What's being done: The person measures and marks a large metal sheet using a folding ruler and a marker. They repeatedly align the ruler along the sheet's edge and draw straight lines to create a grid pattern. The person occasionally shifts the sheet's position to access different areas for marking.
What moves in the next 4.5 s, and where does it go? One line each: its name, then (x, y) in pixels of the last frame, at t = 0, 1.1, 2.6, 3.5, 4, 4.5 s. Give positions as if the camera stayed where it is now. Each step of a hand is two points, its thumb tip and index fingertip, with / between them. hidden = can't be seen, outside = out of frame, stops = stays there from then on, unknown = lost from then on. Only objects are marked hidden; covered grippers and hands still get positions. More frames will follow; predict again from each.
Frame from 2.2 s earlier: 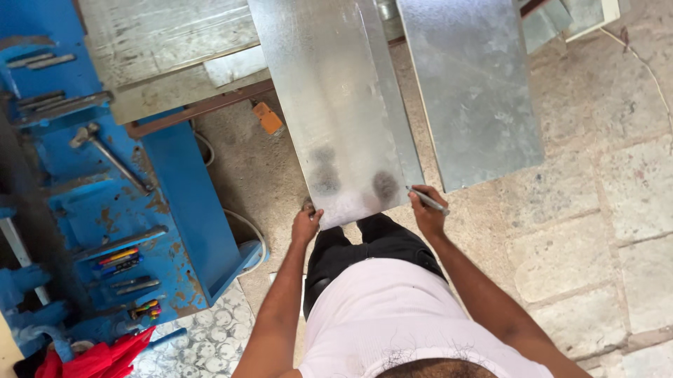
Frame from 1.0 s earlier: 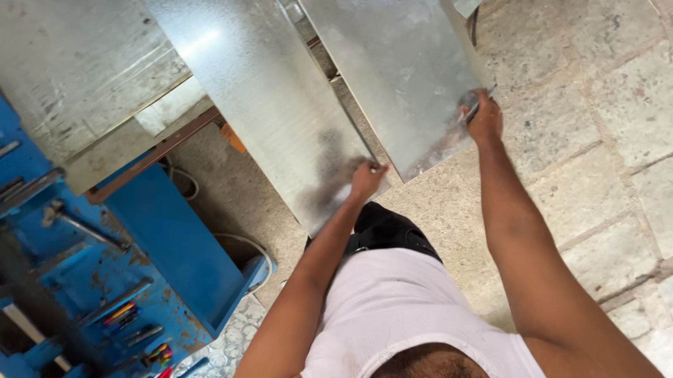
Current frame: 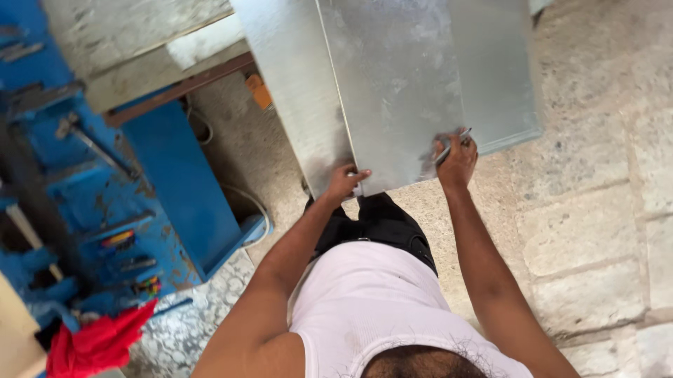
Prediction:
grey marker pen: (451, 147) (355, 186) (361, 132) (324, 137) (305, 122) (278, 110)
small tape measure: (351, 174) (281, 192) (243, 126) (248, 115) stops
plain galvanized metal sheet: (393, 89) (291, 116) (285, 90) stops
left hand: (370, 172)/(362, 175) (296, 191)/(286, 189) (249, 125)/(246, 125) (257, 112)/(252, 113) stops
right hand: (438, 144)/(446, 137) (349, 189)/(351, 172) (343, 124)/(349, 123) (313, 137)/(316, 134) (289, 113)/(286, 110) (263, 108)/(264, 104)

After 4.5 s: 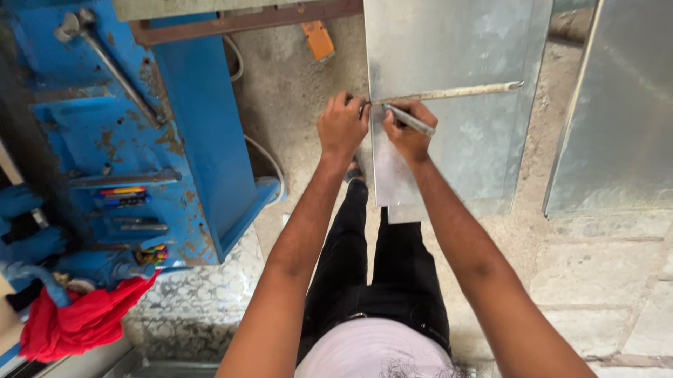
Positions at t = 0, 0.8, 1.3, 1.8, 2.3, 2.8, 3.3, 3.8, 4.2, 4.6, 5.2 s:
grey marker pen: (410, 120) (408, 122) (406, 121) (412, 122) (449, 193) (484, 253) (532, 273) (664, 248) outside outside outside
small tape measure: (359, 106) (357, 106) (356, 106) (356, 104) (369, 112) (351, 167) (400, 199) (405, 203) (400, 206) (445, 200) (561, 186)
plain galvanized metal sheet: (444, 92) (444, 92) (444, 92) (444, 92) (444, 92) (444, 92) (516, 111) (503, 92) (520, 84) (553, 108) (553, 108)
metal sheet printed AM/NS INDIA: (623, 105) (623, 105) (623, 105) (623, 105) (623, 105) (623, 105) (623, 105) (623, 105) (623, 105) (627, 98) (653, 118)
left hand: (368, 107)/(362, 103) (369, 108)/(362, 102) (367, 108)/(361, 101) (367, 107)/(362, 101) (373, 105)/(370, 100) (356, 163)/(359, 155) (418, 204)/(403, 193) (419, 212)/(404, 203) (418, 213)/(402, 205) (448, 209)/(445, 188) (584, 191)/(559, 190)
right hand: (388, 111)/(393, 106) (386, 112)/(392, 108) (385, 112)/(390, 107) (389, 117)/(393, 114) (426, 181)/(429, 179) (466, 239)/(468, 237) (519, 257)/(523, 241) (666, 228)/outside outside (670, 188)/outside (668, 175)/outside

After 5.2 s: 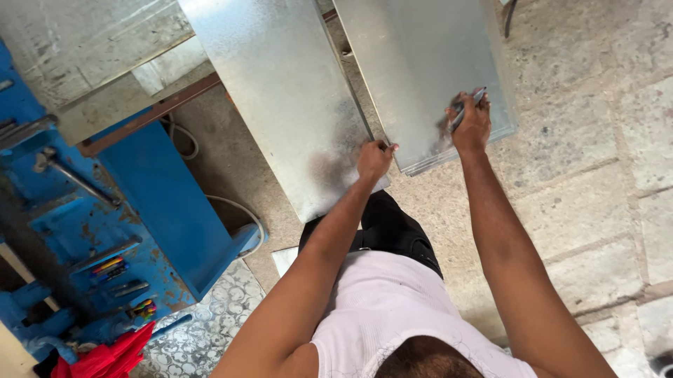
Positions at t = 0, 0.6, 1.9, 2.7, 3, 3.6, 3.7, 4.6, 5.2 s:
grey marker pen: (467, 109) (441, 100) (285, 169) (333, 155) (385, 128) (355, 170) (350, 166) (274, 128) (334, 100)
small tape measure: (383, 148) (372, 157) (235, 200) (255, 181) (227, 165) (212, 150) stops
metal sheet printed AM/NS INDIA: (421, 76) (403, 70) (243, 107) (258, 131) stops
left hand: (398, 145)/(386, 152) (386, 157)/(377, 156) (248, 201)/(241, 196) (263, 191)/(264, 175) (233, 166)/(230, 163) (218, 148)/(216, 146) (214, 151)/(213, 149) (209, 144)/(203, 142) (214, 144)/(209, 141)
right hand: (447, 109)/(462, 96) (425, 96)/(435, 88) (283, 179)/(273, 164) (312, 161)/(321, 148) (371, 124)/(379, 115) (344, 165)/(348, 159) (340, 160)/(343, 155) (263, 116)/(270, 103) (327, 87)/(328, 81)

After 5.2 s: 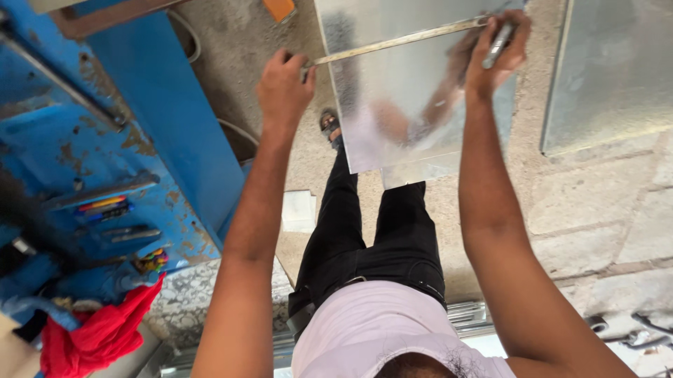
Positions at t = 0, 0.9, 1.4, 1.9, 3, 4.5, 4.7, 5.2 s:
grey marker pen: (498, 44) (460, 71) (364, 78) (366, 76) (368, 76) (511, 208) (553, 220) (627, 170)
small tape measure: (303, 70) (304, 61) (302, 61) (301, 61) (301, 63) (348, 164) (368, 164) (369, 168)
metal sheet printed AM/NS INDIA: (405, 73) (405, 73) (405, 73) (405, 73) (405, 73) (405, 73) (438, 57) (398, 27)
left hand: (313, 68)/(304, 61) (324, 64)/(306, 59) (322, 62)/(306, 58) (322, 62)/(306, 56) (322, 62)/(305, 57) (355, 159)/(332, 139) (383, 164)/(368, 151) (389, 167)/(373, 169)
right hand: (495, 20)/(505, 13) (455, 49)/(458, 31) (344, 70)/(348, 66) (346, 68)/(352, 63) (350, 69)/(352, 66) (497, 199)/(504, 190) (545, 203)/(552, 190) (623, 152)/(639, 140)

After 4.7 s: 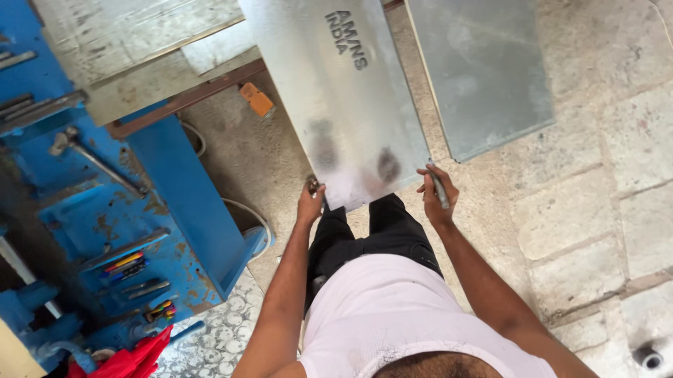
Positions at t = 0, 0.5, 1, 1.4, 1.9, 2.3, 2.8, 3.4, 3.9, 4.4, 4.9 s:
grey marker pen: (439, 187) (484, 142) (491, 112) (491, 106) (497, 102) (495, 93) (415, 140) (370, 151) (391, 142) (375, 160) (407, 103)
small tape measure: (313, 188) (319, 193) (308, 195) (310, 191) (382, 154) (404, 135) (318, 182) (272, 196) (295, 186) (346, 166) (265, 136)
metal sheet printed AM/NS INDIA: (328, 100) (315, 95) (307, 93) (315, 104) (302, 96) (302, 96) (302, 96) hidden hidden hidden hidden
plain galvanized metal sheet: (480, 69) (480, 69) (480, 69) (480, 69) (447, 73) (446, 71) (344, 104) (299, 123) (328, 126) (336, 112) (336, 112)
left hand: (323, 184)/(314, 180) (333, 189)/(324, 195) (326, 191)/(315, 197) (324, 194)/(304, 190) (401, 151)/(382, 154) (424, 134)/(409, 141) (334, 178)/(330, 174) (287, 189)/(284, 193) (311, 184)/(299, 181) (358, 169)/(340, 141) (276, 134)/(270, 132)
right hand: (427, 175)/(428, 165) (473, 130)/(479, 120) (475, 109)/(489, 94) (474, 104)/(490, 89) (480, 102)/(493, 83) (483, 92)/(489, 78) (403, 146)/(406, 130) (363, 162)/(361, 143) (380, 141)/(384, 128) (354, 167)/(360, 156) (395, 95)/(402, 92)

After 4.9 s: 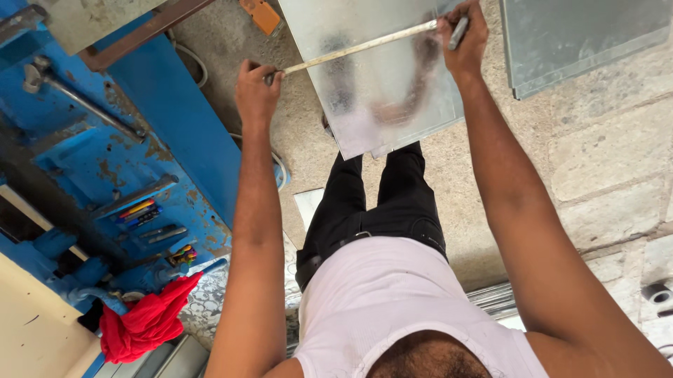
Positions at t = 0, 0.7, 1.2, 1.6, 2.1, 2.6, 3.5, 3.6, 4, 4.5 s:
grey marker pen: (459, 31) (431, 21) (320, 94) (311, 85) (310, 85) (309, 85) (348, 105) (358, 127) (413, 154) (464, 134)
small tape measure: (269, 77) (269, 73) (269, 77) (269, 79) (271, 78) (271, 80) (272, 77) (273, 77) (274, 123) (324, 149)
plain galvanized metal sheet: (366, 65) (366, 65) (366, 65) (366, 65) (366, 65) (366, 65) (366, 65) (366, 65) (366, 65) (339, 15)
left hand: (283, 74)/(275, 71) (282, 72)/(272, 68) (279, 76)/(271, 74) (279, 77)/(272, 75) (281, 77)/(275, 76) (281, 78)/(275, 77) (282, 75)/(275, 73) (281, 75)/(276, 73) (281, 117)/(272, 110) (340, 138)/(330, 138)
right hand: (443, 18)/(454, 15) (444, 2)/(433, 8) (300, 82)/(298, 80) (292, 77)/(293, 73) (292, 77)/(293, 73) (293, 78)/(292, 74) (327, 99)/(326, 100) (337, 121)/(337, 120) (393, 146)/(393, 140) (453, 116)/(450, 99)

